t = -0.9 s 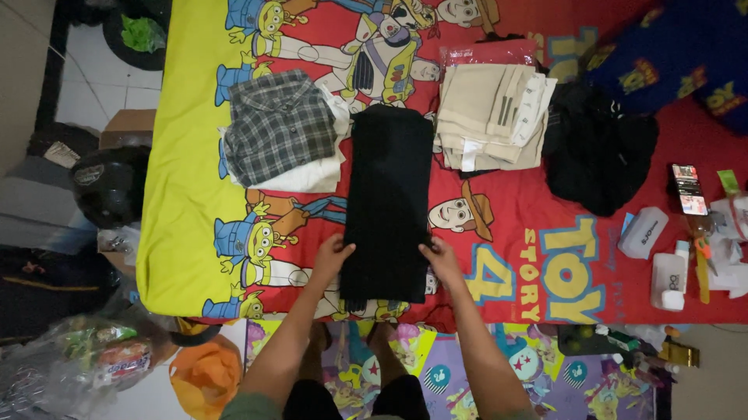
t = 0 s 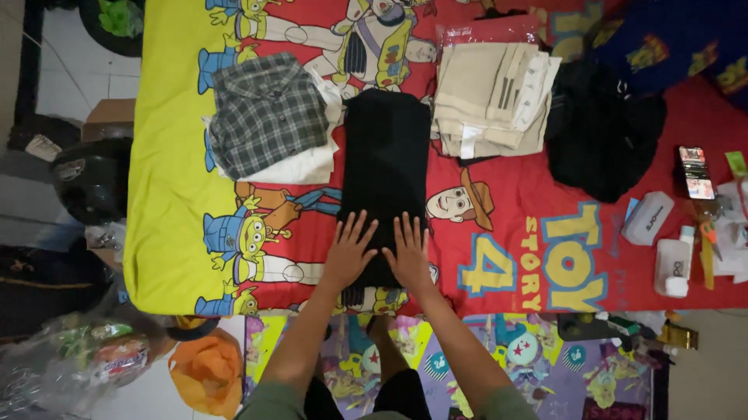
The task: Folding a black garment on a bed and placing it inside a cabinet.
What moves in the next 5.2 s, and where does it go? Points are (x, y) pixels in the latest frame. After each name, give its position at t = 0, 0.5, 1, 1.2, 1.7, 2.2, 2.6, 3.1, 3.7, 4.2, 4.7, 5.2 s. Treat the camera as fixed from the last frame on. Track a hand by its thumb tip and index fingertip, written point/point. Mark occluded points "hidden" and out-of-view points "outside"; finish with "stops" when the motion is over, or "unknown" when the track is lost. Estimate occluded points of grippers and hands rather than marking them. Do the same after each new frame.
black T-shirt: (385, 189) (386, 193) (380, 231) (379, 234) (383, 209) (386, 196) (389, 183) (386, 173) (383, 175) (379, 181) (370, 179) (370, 187)
left hand: (376, 252)/(377, 224) (354, 296)/(366, 260) (347, 336)/(363, 306) (327, 329)/(357, 302) (353, 251)/(353, 245) (356, 217)/(346, 205) (360, 168)/(348, 153) (363, 165)/(354, 136) (377, 182)/(375, 155) (383, 229)/(396, 195) (341, 191)/(369, 180) (343, 217)/(342, 215)
right hand: (384, 248)/(397, 217) (396, 294)/(395, 259) (407, 333)/(393, 304) (405, 330)/(395, 302) (417, 249)/(421, 237) (414, 221)/(418, 206) (421, 166)/(425, 158) (407, 166)/(422, 142) (384, 180)/(395, 153) (430, 193)/(447, 176) (410, 211)/(382, 197) (402, 188)/(402, 186)

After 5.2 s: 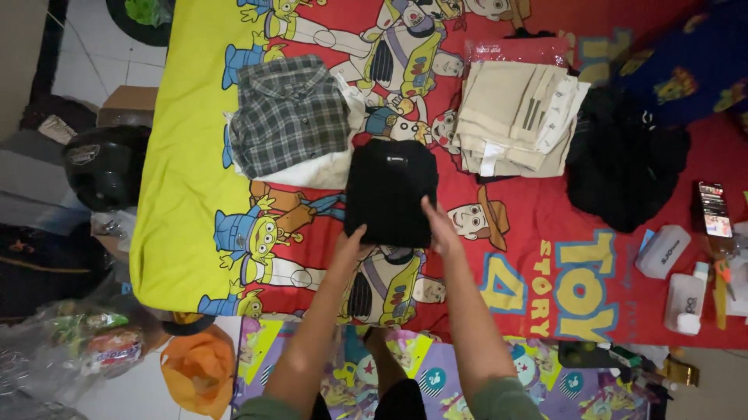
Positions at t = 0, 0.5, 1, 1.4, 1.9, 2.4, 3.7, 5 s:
black T-shirt: (392, 194) (398, 202) (398, 202) (398, 203) (398, 215) (408, 238) outside outside
left hand: (362, 221)/(360, 219) (369, 217)/(351, 192) (393, 205)/(390, 176) (380, 202)/(353, 191) (372, 215)/(366, 193) (377, 228)/(369, 193) outside outside
right hand: (425, 197)/(424, 194) (428, 205)/(453, 184) (419, 201)/(438, 174) (419, 203)/(425, 199) (429, 217)/(432, 197) (449, 243)/(457, 222) outside outside

